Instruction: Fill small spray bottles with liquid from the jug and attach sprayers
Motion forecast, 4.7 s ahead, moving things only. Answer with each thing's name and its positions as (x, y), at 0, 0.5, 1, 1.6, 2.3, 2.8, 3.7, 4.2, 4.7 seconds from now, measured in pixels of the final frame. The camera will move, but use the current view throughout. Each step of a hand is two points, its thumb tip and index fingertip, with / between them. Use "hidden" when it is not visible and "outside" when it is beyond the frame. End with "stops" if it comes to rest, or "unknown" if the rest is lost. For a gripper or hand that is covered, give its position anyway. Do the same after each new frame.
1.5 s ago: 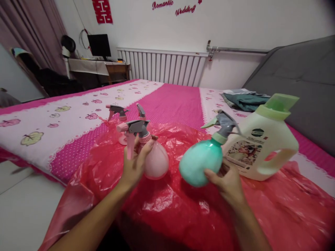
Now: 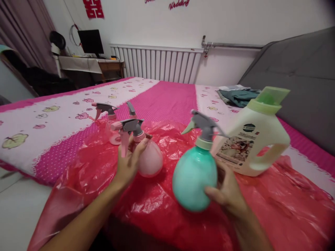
green spray bottle: (196, 172) (201, 170) (193, 158) (204, 160) (199, 164) (198, 156) (197, 158) (196, 165) (198, 162)
right hand: (193, 180)/(193, 156) (194, 179)/(194, 156) (191, 172)/(197, 152) (203, 171)/(199, 151) (202, 171)/(196, 155) (196, 163)/(201, 152) (194, 169)/(202, 149) (194, 172)/(199, 150) (193, 168)/(202, 147)

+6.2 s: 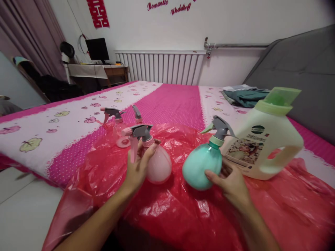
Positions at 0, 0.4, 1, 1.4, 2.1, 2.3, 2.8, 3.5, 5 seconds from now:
filled pink spray bottle: (155, 159) (155, 158) (156, 189) (148, 182) (147, 187) (153, 179) (139, 172) (153, 183) (165, 164)
left hand: (155, 143)/(158, 141) (151, 139)/(155, 140) (153, 153)/(162, 154) (148, 145)/(156, 148) (145, 148)/(154, 151) (147, 145)/(154, 148) (150, 141)/(156, 147) (142, 146)/(155, 151) (163, 177)/(169, 143)
right hand: (201, 169)/(205, 153) (204, 165)/(205, 155) (204, 163)/(207, 152) (201, 167)/(204, 153) (200, 168)/(205, 153) (199, 168)/(204, 152) (199, 169)/(204, 152) (198, 170)/(203, 153) (200, 164)/(207, 149)

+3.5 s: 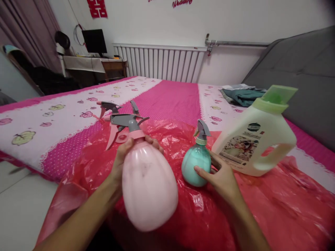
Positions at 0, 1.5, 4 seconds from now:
filled pink spray bottle: (148, 177) (161, 159) hidden
left hand: (137, 141)/(151, 146) (158, 171)/(165, 139) unknown
right hand: (194, 166)/(199, 150) (196, 160)/(203, 146) (197, 160)/(202, 146)

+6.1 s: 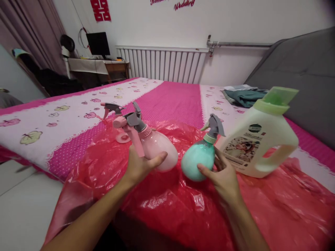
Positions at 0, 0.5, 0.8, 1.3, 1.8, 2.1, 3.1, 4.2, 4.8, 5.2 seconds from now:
green spray bottle: (200, 158) (204, 159) (200, 158) (207, 158) (205, 159) (204, 158) (200, 159) (200, 166) (208, 167) (203, 161)
filled pink spray bottle: (157, 147) (155, 147) (154, 146) (159, 156) (158, 163) (157, 161) (161, 156) (160, 157) (159, 156) (159, 154)
left hand: (165, 151)/(153, 133) (165, 151)/(152, 135) (156, 142)/(149, 134) (155, 159)/(159, 138) (148, 146)/(163, 143) (153, 152)/(162, 140) (160, 150)/(159, 139) (166, 154)/(160, 145) stops
right hand: (197, 163)/(207, 146) (199, 167)/(205, 148) (201, 169)/(205, 149) (207, 161)/(210, 150) (200, 164)/(211, 146) (198, 165)/(209, 146) (198, 165)/(207, 148) (198, 170)/(206, 149) (212, 174)/(212, 154) (204, 178)/(206, 153)

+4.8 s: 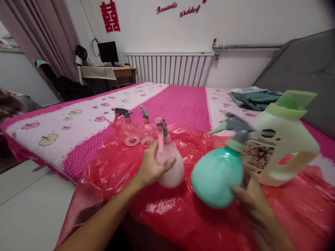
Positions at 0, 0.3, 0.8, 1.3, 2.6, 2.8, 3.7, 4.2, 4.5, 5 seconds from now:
green spray bottle: (219, 172) (214, 165) (213, 169) (217, 171) (214, 168) (213, 167) (214, 163) (211, 162) (213, 169) (217, 163)
filled pink spray bottle: (169, 159) (168, 157) (167, 155) (165, 152) stops
left hand: (176, 156)/(170, 145) (175, 155)/(168, 146) (174, 151)/(165, 148) (175, 148)/(164, 142) (171, 148)/(163, 139) stops
right hand: (224, 180)/(223, 158) (216, 183)/(217, 157) (213, 178)/(217, 156) (217, 179)/(216, 155) unknown

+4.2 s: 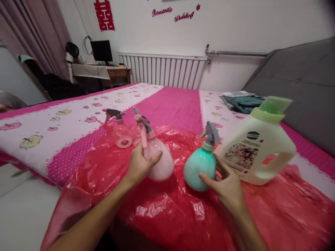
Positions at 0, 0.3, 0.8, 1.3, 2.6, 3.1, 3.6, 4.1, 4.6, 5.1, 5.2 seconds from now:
filled pink spray bottle: (158, 154) (158, 156) (158, 155) (158, 155) (164, 162) (165, 166) (166, 161) (172, 161) (178, 160) (169, 147) (170, 149)
left hand: (162, 151)/(154, 145) (162, 152)/(154, 145) (162, 151)/(154, 144) (162, 151)/(155, 145) (167, 152)/(163, 148) (172, 164)/(163, 150) (174, 157)/(165, 146) (173, 147)/(168, 144) (182, 159)/(175, 146) (177, 153)/(164, 134) (179, 156)/(165, 134)
right hand: (202, 174)/(206, 156) (200, 179)/(206, 157) (206, 175)/(208, 157) (205, 171)/(210, 156) (193, 176)/(201, 158) stops

